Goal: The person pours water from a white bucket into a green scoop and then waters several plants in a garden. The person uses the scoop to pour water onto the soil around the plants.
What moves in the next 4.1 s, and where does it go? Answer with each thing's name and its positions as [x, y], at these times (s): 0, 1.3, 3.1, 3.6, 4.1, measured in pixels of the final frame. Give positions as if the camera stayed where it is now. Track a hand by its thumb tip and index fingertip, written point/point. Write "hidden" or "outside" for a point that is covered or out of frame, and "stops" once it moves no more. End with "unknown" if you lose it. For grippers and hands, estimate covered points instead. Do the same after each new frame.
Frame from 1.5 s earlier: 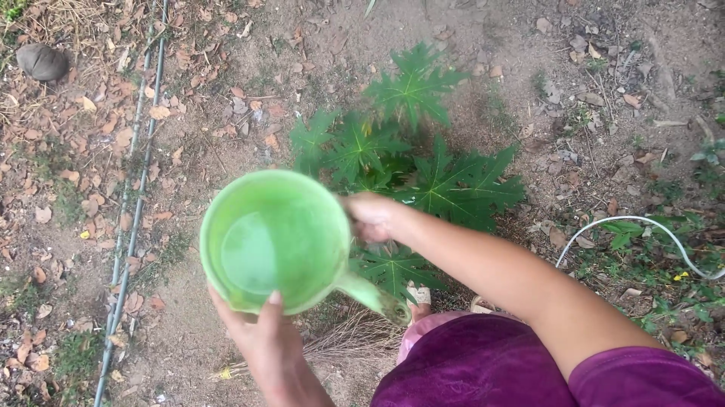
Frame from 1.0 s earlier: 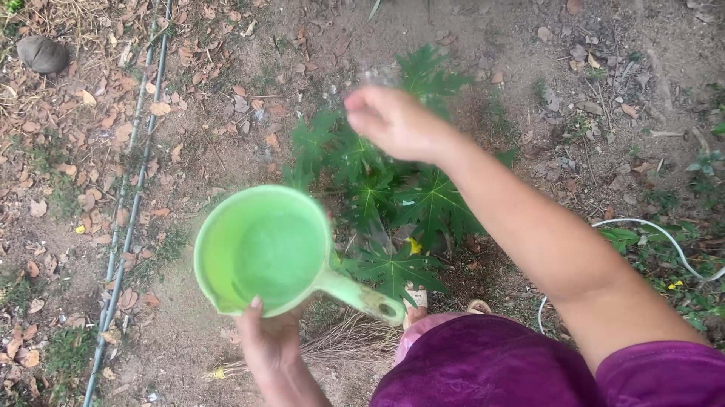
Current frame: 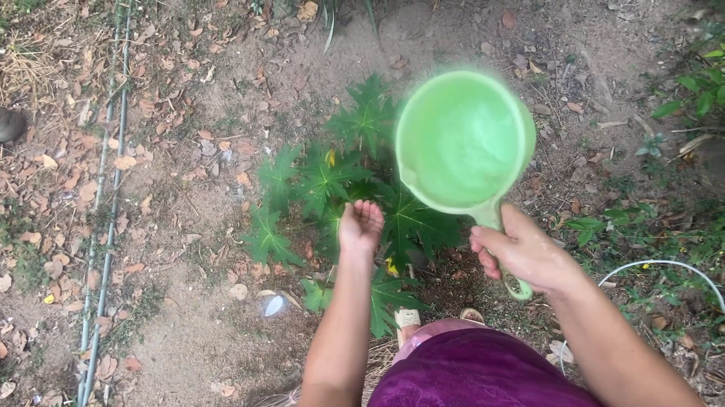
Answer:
green plastic water scoop: [466, 146] [439, 149] [410, 126] [501, 111] [387, 141]
left hand: [346, 205]/[356, 203] [258, 163]/[281, 163] [329, 174]/[332, 181] [330, 108]/[356, 122] [304, 198]/[312, 197]
right hand: [477, 235]/[468, 229] [456, 238]/[446, 232] [437, 215]/[426, 213] [495, 203]/[482, 201] [430, 229]/[421, 213]

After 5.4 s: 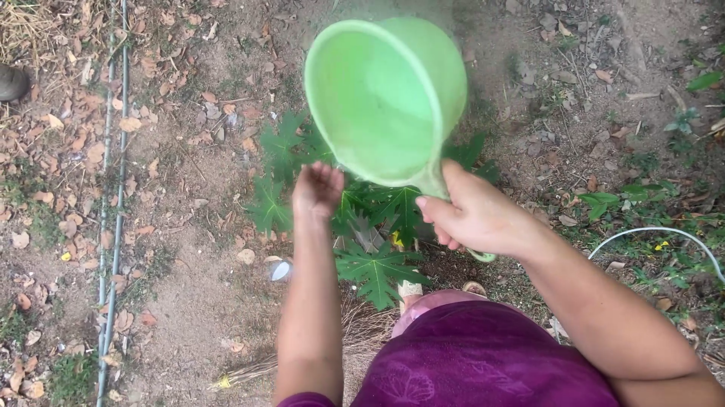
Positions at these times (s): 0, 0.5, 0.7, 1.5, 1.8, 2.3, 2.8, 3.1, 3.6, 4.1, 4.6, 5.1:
green plastic water scoop: [386, 104] [432, 77] [492, 68] [361, 111] [434, 85] [526, 71] [373, 105] [404, 90] [472, 84] [369, 111] [515, 70] [442, 91]
left hand: [307, 166]/[317, 167] [328, 129]/[341, 130] [353, 102]/[373, 110] [303, 179]/[314, 176] [328, 131]/[340, 137] [336, 75]/[359, 82] [308, 173]/[317, 170] [323, 151]/[333, 153] [309, 110]/[327, 107] [322, 175]/[334, 173] [386, 104]/[410, 114] [326, 136]/[336, 137]
right hand: [435, 203]/[428, 185] [456, 178]/[442, 175] [491, 176]/[477, 169] [415, 206]/[411, 181] [458, 186]/[445, 177] [517, 177]/[519, 179] [431, 207]/[426, 178] [438, 189]/[431, 180] [483, 188]/[476, 181] [425, 210]/[423, 179] [501, 178]/[498, 173] [469, 200]/[468, 181]

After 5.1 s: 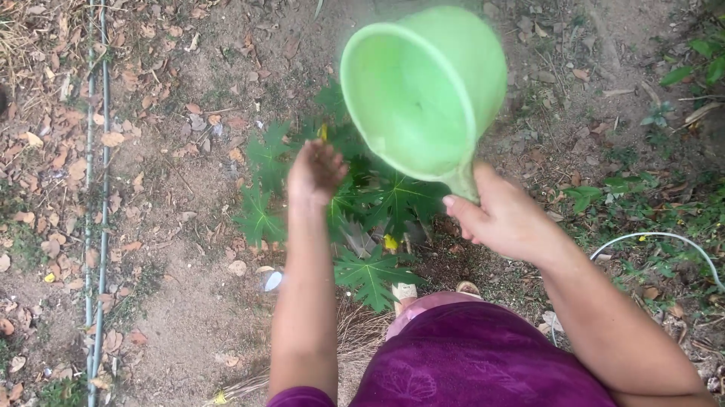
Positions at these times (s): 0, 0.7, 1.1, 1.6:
green plastic water scoop: [424, 95] [364, 88] [499, 61] [351, 115]
left hand: [312, 143]/[322, 144] [317, 146]/[328, 146] [335, 69]/[358, 70] [308, 151]/[320, 153]
right hand: [456, 201]/[454, 182] [416, 193]/[419, 164] [481, 174]/[492, 153] [417, 211]/[417, 176]

